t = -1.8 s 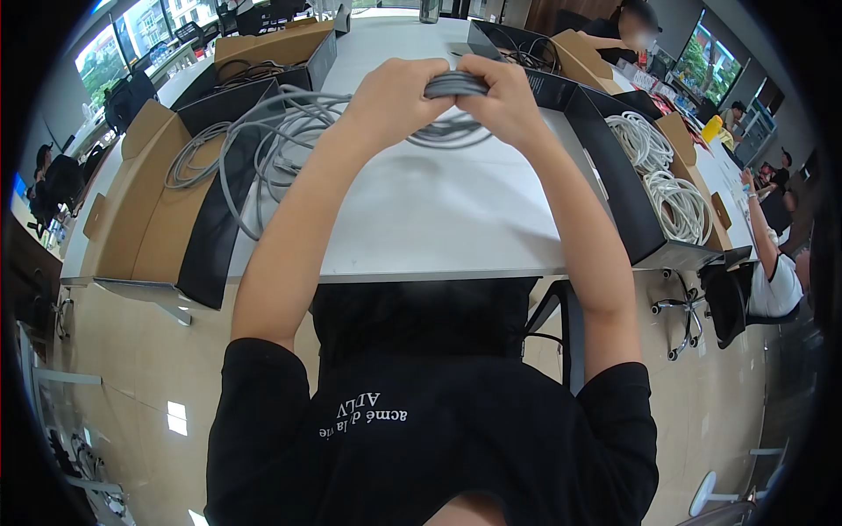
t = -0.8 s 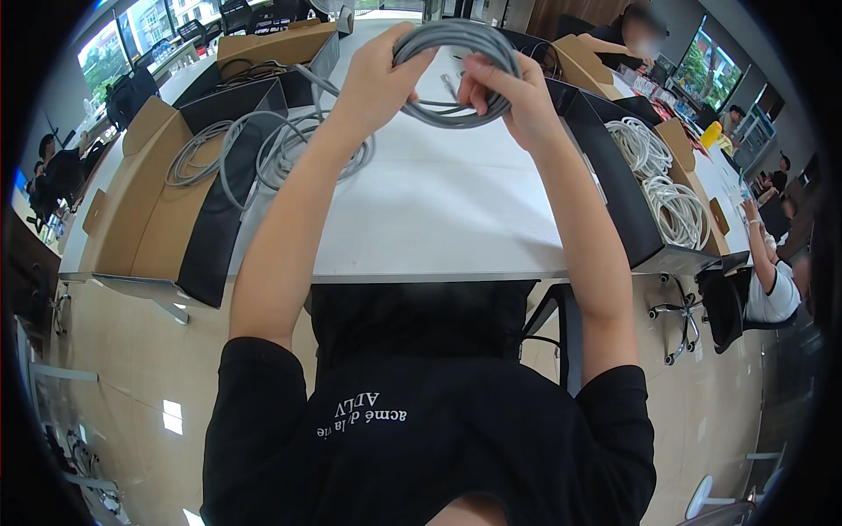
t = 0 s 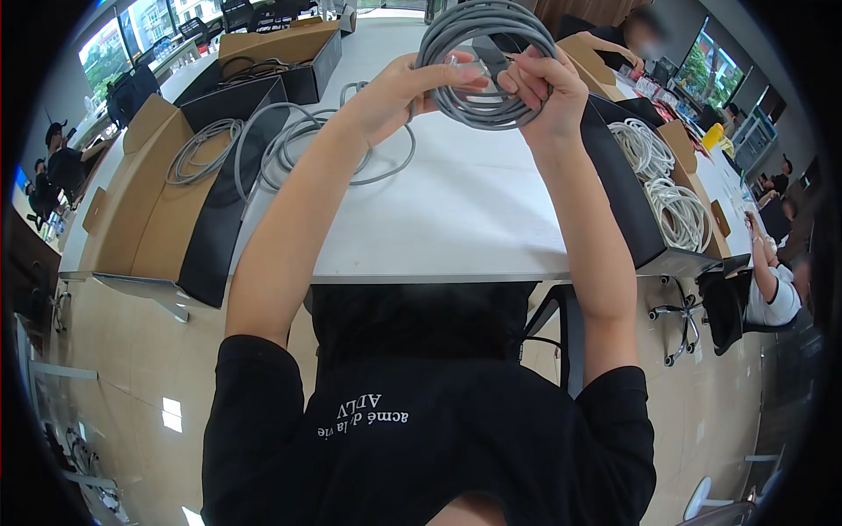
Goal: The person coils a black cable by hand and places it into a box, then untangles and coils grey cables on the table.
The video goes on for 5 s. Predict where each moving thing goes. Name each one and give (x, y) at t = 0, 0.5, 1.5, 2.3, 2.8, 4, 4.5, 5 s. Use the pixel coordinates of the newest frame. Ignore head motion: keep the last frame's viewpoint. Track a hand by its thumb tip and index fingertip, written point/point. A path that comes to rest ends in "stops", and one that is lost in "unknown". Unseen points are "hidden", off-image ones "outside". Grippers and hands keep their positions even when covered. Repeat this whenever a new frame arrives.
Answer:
long grey cable: (484, 68) (448, 110) (476, 74) (453, 112) (454, 121) (491, 56) (498, 56) (489, 70)
left hand: (469, 67)/(471, 61) (454, 102)/(438, 63) (468, 66)/(467, 72) (470, 107)/(458, 107) (467, 113)/(457, 115) (517, 118)/(494, 78) (434, 34)/(397, 9) (429, 36)/(444, 67)
right hand: (521, 59)/(538, 65) (467, 86)/(467, 47) (504, 56)/(502, 49) (469, 87)/(473, 82) (460, 99)/(458, 106) (530, 33)/(526, 53) (526, 36)/(520, 51) (514, 41)/(506, 54)

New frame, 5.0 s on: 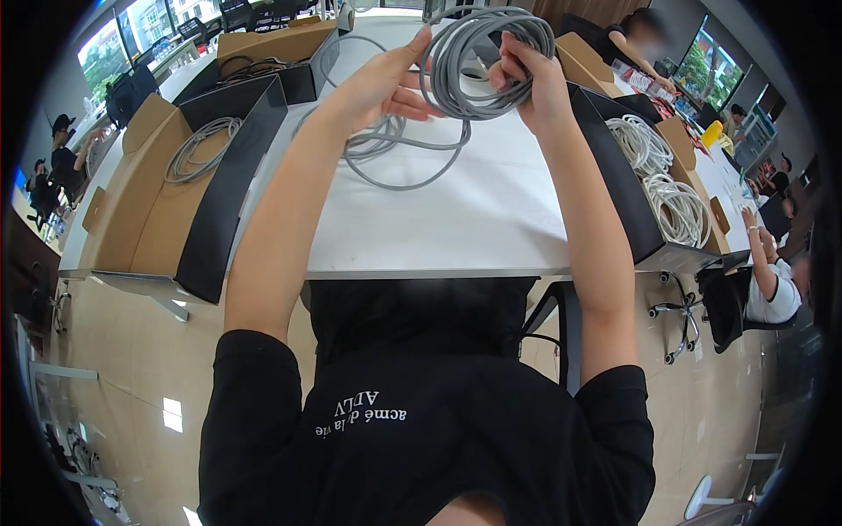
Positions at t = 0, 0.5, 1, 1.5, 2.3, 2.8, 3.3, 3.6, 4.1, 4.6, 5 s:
long grey cable: (484, 66) (460, 89) (484, 70) (465, 53) (443, 75) (456, 52) (442, 47) (430, 64) (422, 94) (428, 101) (448, 82)
left hand: (424, 32)/(440, 63) (481, 64)/outside (470, 90)/(466, 79) (436, 30)/(440, 48) (433, 36)/(411, 26) (440, 54)/(443, 49) (422, 40)/(427, 46) (407, 37)/(396, 32) (399, 70)/(393, 48) (415, 79)/(399, 59) (433, 76)/(399, 44)
right hand: (509, 37)/(502, 50) (477, 69)/(473, 69) (511, 39)/(508, 45) (482, 43)/(477, 41) (461, 62)/(466, 68) (501, 36)/(487, 55) (456, 58)/(450, 61) (448, 78)/(445, 71) (426, 108)/(427, 89) (436, 98)/(437, 98) (455, 71)/(463, 89)

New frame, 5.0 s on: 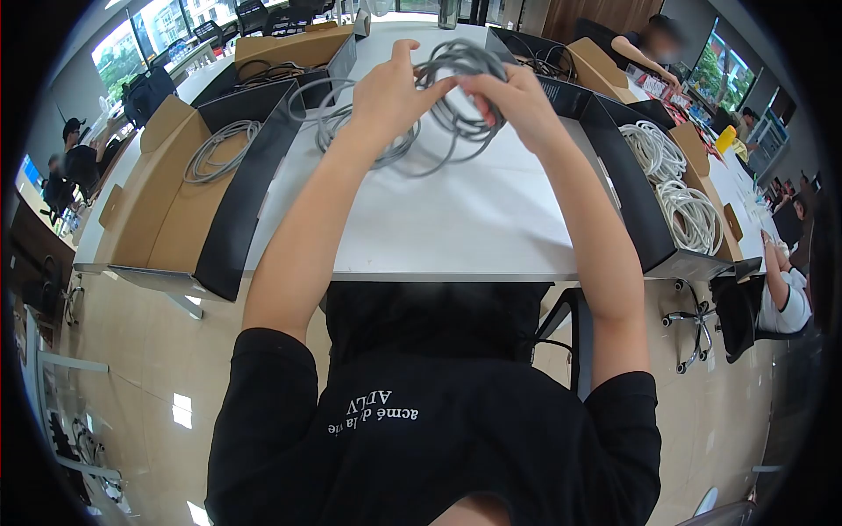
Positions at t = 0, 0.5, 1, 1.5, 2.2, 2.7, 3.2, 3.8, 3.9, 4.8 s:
long grey cable: (463, 89) (500, 75) (464, 106) (472, 85) (478, 75) (447, 90) (456, 121) (462, 115) (468, 101) (469, 114)
left hand: (448, 83)/(415, 51) (445, 85)/(440, 94) (448, 87)/(432, 71) (446, 92)/(399, 78) (458, 67)/(465, 81) (436, 75)/(428, 70) (447, 107)/(448, 84) (465, 98)/(453, 64) (472, 88)/(460, 68) (472, 103)/(462, 96)
right hand: (469, 78)/(477, 96) (519, 54)/(522, 68) (469, 87)/(485, 103) (484, 72)/(492, 86) (519, 61)/(543, 99) (466, 86)/(487, 39) (467, 108)/(455, 76) (474, 91)/(481, 82) (485, 72)/(490, 73) (484, 91)/(488, 76)

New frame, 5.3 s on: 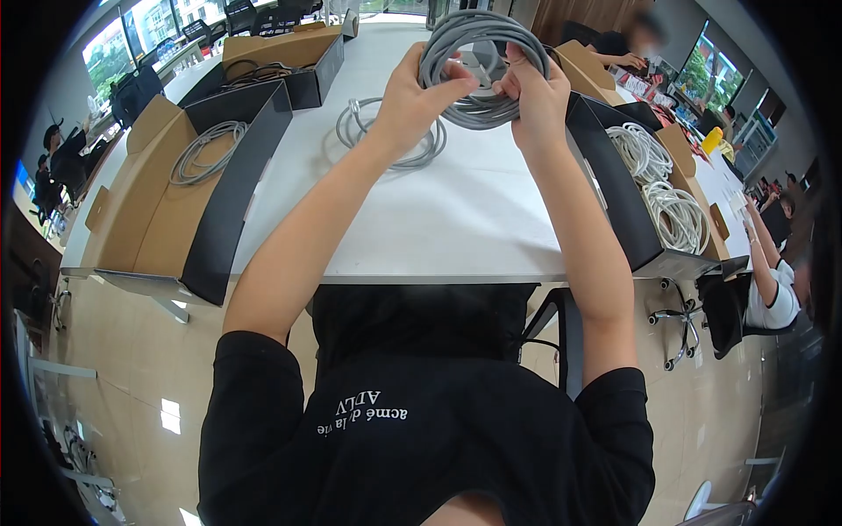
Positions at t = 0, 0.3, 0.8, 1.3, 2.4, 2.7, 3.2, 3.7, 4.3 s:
long grey cable: (482, 71) (466, 70) (464, 74) (467, 76) (465, 97) (472, 96) (466, 109) (476, 76) (457, 99)
left hand: (467, 79)/(455, 57) (451, 63)/(442, 57) (451, 65)/(433, 52) (452, 77)/(425, 35) (465, 84)/(455, 78) (467, 93)/(462, 77) (466, 110)/(458, 91) (460, 74)/(448, 73) (434, 78)/(429, 63)
right hand: (510, 45)/(507, 55) (501, 45)/(488, 60) (497, 53)/(484, 66) (482, 58)/(497, 45) (485, 67)/(490, 65) (475, 83)/(477, 48) (471, 92)/(474, 79) (494, 57)/(493, 57) (458, 98)/(470, 92)

